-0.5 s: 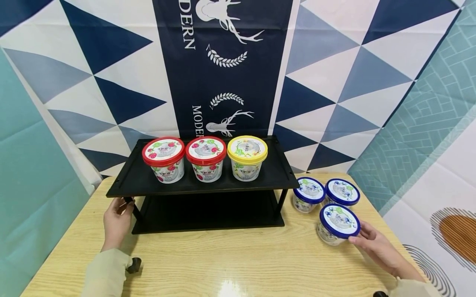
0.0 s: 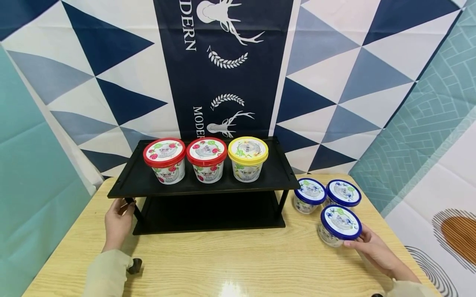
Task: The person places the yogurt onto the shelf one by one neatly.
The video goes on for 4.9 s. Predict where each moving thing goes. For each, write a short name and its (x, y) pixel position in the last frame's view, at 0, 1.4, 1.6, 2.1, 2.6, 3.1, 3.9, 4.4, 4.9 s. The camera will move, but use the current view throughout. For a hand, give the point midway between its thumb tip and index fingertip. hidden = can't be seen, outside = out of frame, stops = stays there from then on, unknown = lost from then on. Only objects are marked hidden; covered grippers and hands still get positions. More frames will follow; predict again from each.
blue-lidded yogurt cup: (339, 226) (339, 226) (338, 226) (337, 225) (330, 222) (324, 220) (312, 220) (304, 220) (297, 221)
right hand: (353, 231) (349, 229) (348, 229) (347, 227) (341, 225) (333, 223) unknown

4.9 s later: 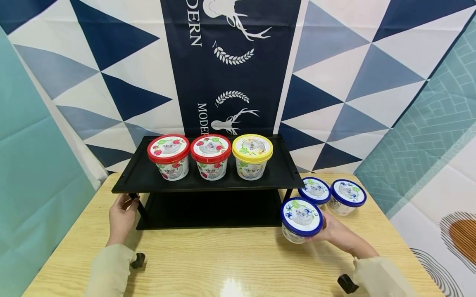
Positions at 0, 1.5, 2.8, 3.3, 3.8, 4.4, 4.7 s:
blue-lidded yogurt cup: (300, 220) (284, 219) (266, 214) (263, 212) (260, 211) (258, 210) (254, 210)
right hand: (312, 223) (295, 220) (277, 216) (274, 214) (271, 212) (268, 212) (265, 210)

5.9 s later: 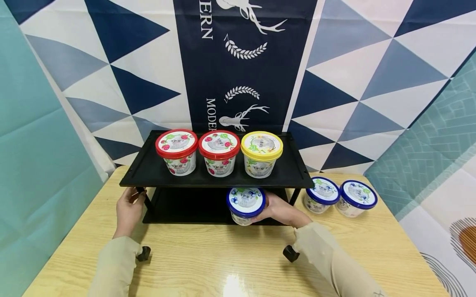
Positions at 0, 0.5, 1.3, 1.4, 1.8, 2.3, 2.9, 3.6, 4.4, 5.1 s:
blue-lidded yogurt cup: (245, 205) (238, 202) (226, 200) (225, 199) (220, 199) (218, 199) (213, 200) (209, 198) (203, 197) (194, 199)
right hand: (256, 205) (249, 201) (237, 196) (235, 196) (231, 197) (228, 197) (224, 198) (220, 196) (213, 194) (204, 195)

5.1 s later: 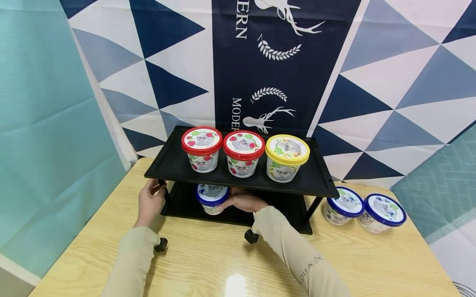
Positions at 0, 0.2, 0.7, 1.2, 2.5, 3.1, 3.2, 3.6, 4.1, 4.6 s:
blue-lidded yogurt cup: (213, 196) (211, 197) (209, 195) (207, 196) (208, 197) (204, 196) stops
right hand: (223, 194) (221, 194) (219, 192) (215, 194) (218, 194) (212, 194) stops

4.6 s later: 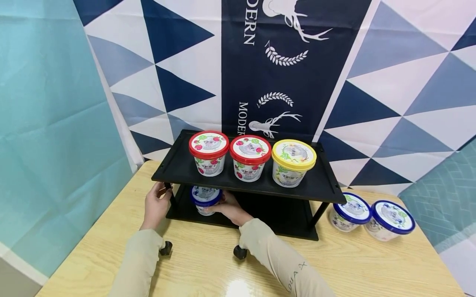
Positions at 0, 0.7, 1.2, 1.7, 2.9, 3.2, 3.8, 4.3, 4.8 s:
right hand: (216, 196) (241, 197) (264, 197) (284, 203) (340, 223) (357, 228) (376, 228) (375, 224) (365, 218)

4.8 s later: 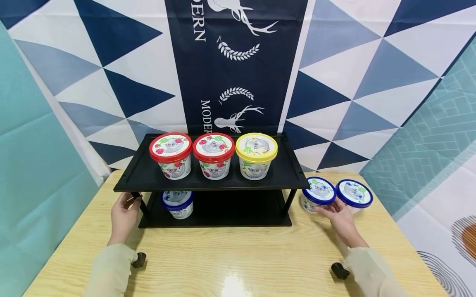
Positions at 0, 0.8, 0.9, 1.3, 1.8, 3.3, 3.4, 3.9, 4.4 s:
blue-lidded yogurt cup: (318, 195) (318, 194) (318, 194) (318, 194) hidden (320, 197) (321, 198) (321, 202) (320, 206)

